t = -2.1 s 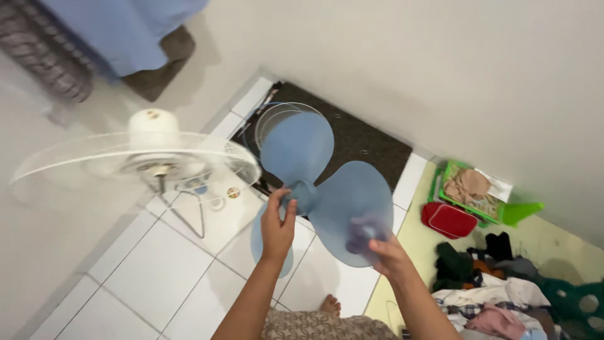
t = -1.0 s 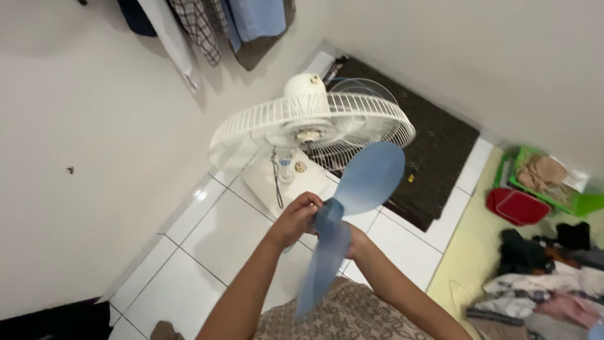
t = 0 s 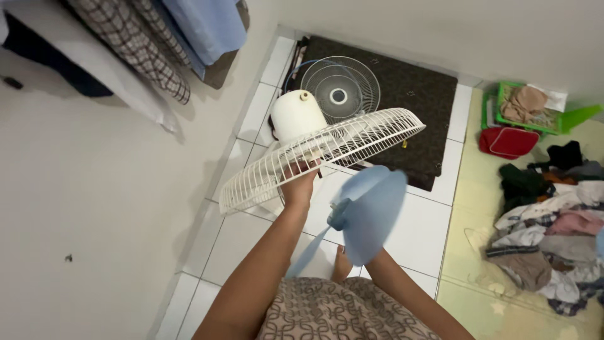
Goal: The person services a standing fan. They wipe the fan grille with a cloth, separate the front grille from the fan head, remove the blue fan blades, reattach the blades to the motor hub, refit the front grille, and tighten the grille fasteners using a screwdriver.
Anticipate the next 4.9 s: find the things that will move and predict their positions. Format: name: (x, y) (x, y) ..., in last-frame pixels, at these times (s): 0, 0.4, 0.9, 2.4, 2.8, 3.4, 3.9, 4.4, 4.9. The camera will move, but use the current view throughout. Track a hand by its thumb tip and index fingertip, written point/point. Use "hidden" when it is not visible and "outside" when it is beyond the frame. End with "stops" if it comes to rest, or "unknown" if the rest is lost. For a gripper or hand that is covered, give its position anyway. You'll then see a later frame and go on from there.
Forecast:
blue three-blade fan propeller: (345, 215) (354, 221) (358, 219) (345, 204) (340, 205) stops
left hand: (317, 160)/(312, 164) (318, 164)/(317, 165) (314, 167)/(314, 165) (326, 195)/(329, 196) (326, 191)/(324, 192) (321, 181)/(316, 182) (317, 166)/(310, 160) (315, 167)/(313, 164) (325, 182)/(323, 180)
right hand: (349, 201)/(345, 198) (358, 220)/(364, 209) (362, 210)/(364, 200) (355, 203)/(355, 194) (348, 200)/(350, 193) (345, 190)/(345, 183) stops

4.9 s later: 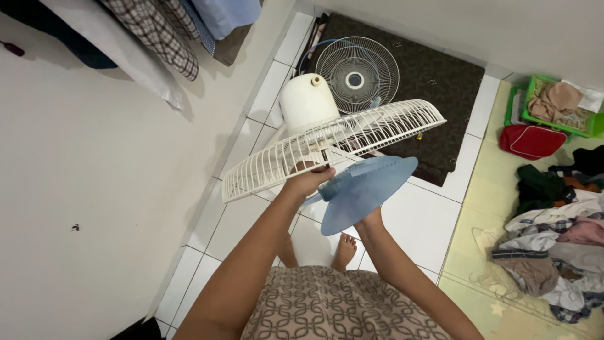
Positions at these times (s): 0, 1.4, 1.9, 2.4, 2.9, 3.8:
blue three-blade fan propeller: (345, 190) (345, 181) (335, 172) (337, 152) (331, 159) (339, 160)
white standing fan: (321, 138) (321, 138) (321, 138) (321, 138) (328, 128) (328, 137)
left hand: (334, 170)/(332, 167) (320, 172)/(320, 173) (352, 240)/(352, 189) (330, 179)/(332, 164) (292, 182)/(282, 176) (297, 187)/(286, 186)
right hand: (353, 176)/(351, 171) (349, 171)/(347, 167) (340, 173)/(339, 170) (336, 157)/(340, 152) (340, 163)/(350, 157) (345, 159)/(349, 159)

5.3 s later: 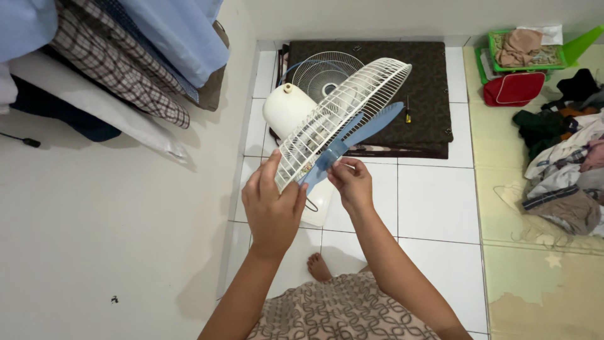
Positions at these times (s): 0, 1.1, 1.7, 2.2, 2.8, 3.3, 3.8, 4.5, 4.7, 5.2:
left hand: (305, 186)/(295, 189) (305, 180)/(296, 178) (306, 180)/(297, 179) (304, 181)/(294, 177) (303, 180)/(294, 179) (303, 180)/(293, 179) (301, 181)/(291, 178) (302, 178)/(292, 174) (304, 178)/(294, 177) (302, 180)/(293, 181)
right hand: (337, 165)/(341, 161) (336, 158)/(340, 150) (342, 151)/(333, 163) (353, 154)/(351, 155) (348, 155)/(340, 157) (351, 152)/(340, 154) (355, 149)/(349, 149) (350, 157)/(346, 153) (340, 152)/(331, 164) (343, 156)/(339, 161)

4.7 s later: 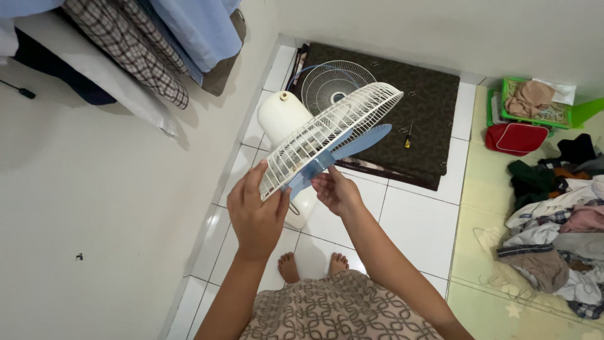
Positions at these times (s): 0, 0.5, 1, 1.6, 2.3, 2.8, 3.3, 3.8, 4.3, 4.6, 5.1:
blue three-blade fan propeller: (323, 161) (322, 162) (320, 159) (322, 160) (321, 157) (320, 157) (319, 155) (318, 157) (319, 158) (319, 160) (314, 171)
white standing fan: (307, 136) (306, 136) (305, 134) (307, 134) (306, 131) (305, 130) (304, 131) (303, 132) (303, 131) (302, 132) (244, 236)
left hand: (288, 190)/(279, 187) (286, 191)/(277, 190) (285, 190)/(276, 187) (288, 188)/(279, 184) (287, 185)/(276, 185) (285, 184)/(276, 181) (285, 186)/(276, 183) (286, 190)/(275, 185) (286, 188)/(281, 181) (291, 192)/(283, 180) (337, 229)/(341, 220)
right hand: (333, 166)/(322, 176) (336, 171)/(330, 175) (334, 172)/(328, 176) (330, 168)/(324, 173) (328, 162)/(319, 173) (328, 170)/(327, 170) (319, 173)/(323, 166) (321, 160)/(316, 167) (319, 164)/(315, 164) (322, 163)/(321, 164) (333, 173)/(331, 171)

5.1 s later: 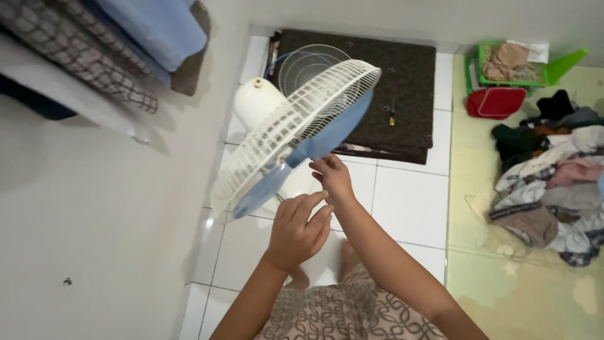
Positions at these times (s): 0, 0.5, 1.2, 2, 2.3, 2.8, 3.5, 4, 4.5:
round white front grille: (313, 74) (313, 74) (313, 74) (313, 74) (320, 80) (325, 56) outside outside (494, 93)
blue plastic rim ring: (298, 77) (298, 77) (298, 77) (298, 77) (305, 84) (306, 59) (397, 14) (447, 23) (500, 128)
yellow and black screwdriver: (392, 117) (392, 117) (392, 117) (390, 120) (384, 113) (393, 105) outside outside (567, 32)
left hand: (327, 217)/(329, 207) (403, 212)/(403, 202) (377, 144)/(370, 141) (330, 133)/(328, 125) (327, 123)/(327, 119) (328, 98)/(326, 98) (371, 34)/(365, 37) (431, 38)/(421, 43) (450, 107)/(443, 109)
right hand: (318, 160)/(316, 158) (423, 191)/(419, 189) (420, 142)/(417, 143) (384, 128)/(394, 128) (379, 119)/(384, 119) (388, 116)/(389, 116) (408, 14)/outside (471, 12)/(464, 3) (520, 70)/(516, 63)

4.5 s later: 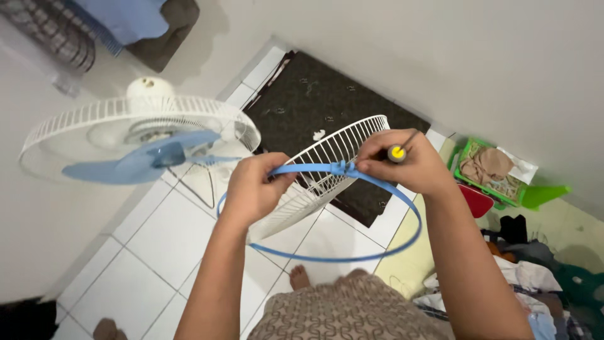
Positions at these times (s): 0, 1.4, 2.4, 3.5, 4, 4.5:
round white front grille: (316, 178) (264, 293) (122, 312) (152, 311) (132, 290) (115, 215)
blue plastic rim ring: (319, 212) (301, 311) (271, 330) outside (130, 295) (119, 214)
yellow and black screwdriver: (399, 151) (333, 243) (273, 280) (198, 286) (181, 219) (159, 162)
left hand: (292, 175)/(290, 174) (263, 257)/(268, 252) (122, 288)/(133, 282) (177, 309)/(172, 292) (149, 259)/(159, 249) (101, 196)/(111, 193)
right hand: (362, 169)/(359, 161) (325, 264)/(319, 256) (267, 283)/(275, 283) (179, 284)/(194, 286) (173, 231)/(168, 204) (161, 182)/(162, 167)

